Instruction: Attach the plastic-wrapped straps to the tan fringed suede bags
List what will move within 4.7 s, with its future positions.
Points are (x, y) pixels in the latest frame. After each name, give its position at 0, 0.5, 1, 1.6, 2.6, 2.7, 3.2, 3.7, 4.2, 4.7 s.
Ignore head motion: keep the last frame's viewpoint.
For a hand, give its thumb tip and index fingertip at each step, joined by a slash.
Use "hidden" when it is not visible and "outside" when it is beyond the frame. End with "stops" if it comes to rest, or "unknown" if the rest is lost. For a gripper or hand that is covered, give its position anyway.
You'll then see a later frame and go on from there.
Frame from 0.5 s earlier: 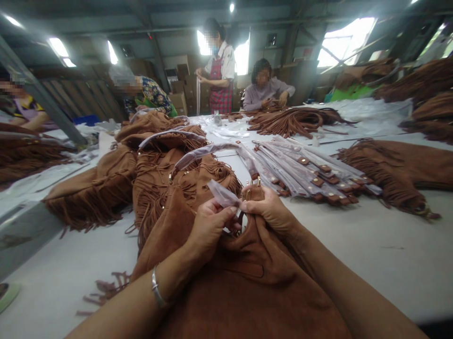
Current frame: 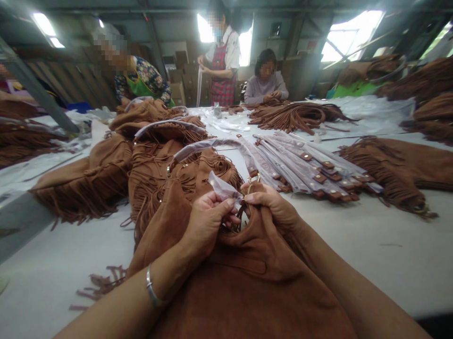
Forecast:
tan fringed suede bag with wrapped handle: (237, 278) (237, 280) (237, 278) (235, 280) (232, 284) (232, 285) (233, 281) (238, 291) (238, 290) (228, 275)
small translucent plastic sleeve: (224, 189) (222, 191) (224, 194) (224, 194) (222, 197) (222, 196) (223, 196) (223, 203) (233, 210) (225, 216)
left hand: (238, 199)/(232, 201) (238, 201)/(232, 201) (244, 204)/(239, 211) (244, 203)/(235, 211) (237, 216)/(239, 218) (237, 213)/(238, 217) (237, 216)/(237, 219) (235, 217)/(237, 216) (229, 222)/(244, 215) (234, 221)/(233, 213)
right hand: (247, 197)/(245, 188) (242, 199)/(248, 187) (241, 196)/(249, 187) (240, 198)/(250, 184) (236, 204)/(247, 187) (235, 204)/(246, 187) (239, 204)/(247, 188) (239, 208)/(243, 191) (242, 214)/(239, 197) (236, 213)/(239, 195)

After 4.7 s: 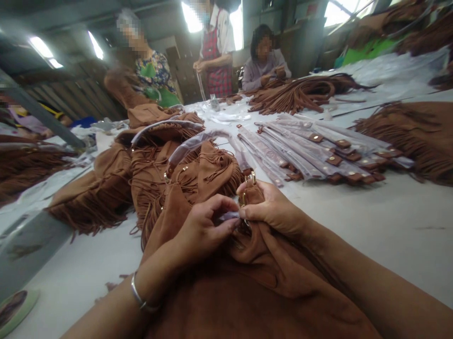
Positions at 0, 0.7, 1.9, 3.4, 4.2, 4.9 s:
tan fringed suede bag with wrapped handle: (237, 282) (225, 275) (223, 271) (228, 278) (217, 266) (219, 263)
small translucent plastic sleeve: (229, 217) (221, 218) (222, 217) (229, 216) (217, 218) (218, 219)
left hand: (239, 221)/(237, 213) (234, 223)/(232, 217) (237, 221)/(232, 217) (232, 212)/(230, 220) (223, 211)/(223, 216) (226, 208)/(225, 217)
right hand: (240, 213)/(242, 191) (234, 217)/(238, 194) (233, 221)/(238, 197) (236, 212)/(242, 190) (232, 215)/(238, 194) (233, 216)/(237, 194)

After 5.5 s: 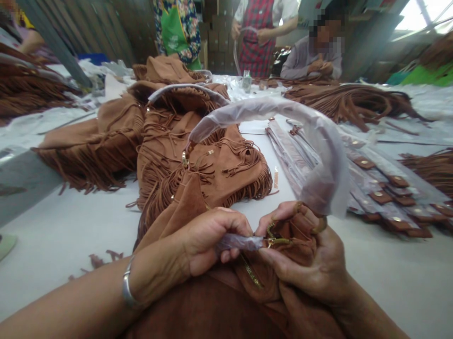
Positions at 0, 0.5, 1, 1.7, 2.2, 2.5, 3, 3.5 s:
tan fringed suede bag with wrapped handle: (237, 306) (243, 317) (243, 319) (243, 321) (242, 313) (242, 325) (240, 327) (238, 321)
small translucent plastic sleeve: (239, 243) (246, 248) (250, 242) (258, 230) (248, 240) (244, 253) (238, 251) (236, 247)
left hand: (250, 235)/(253, 239) (256, 232)/(261, 247) (271, 239)/(263, 241) (263, 224)/(257, 231) (264, 226)/(258, 224) (258, 235)/(260, 238) (260, 240)/(269, 233) (264, 237)/(252, 224)

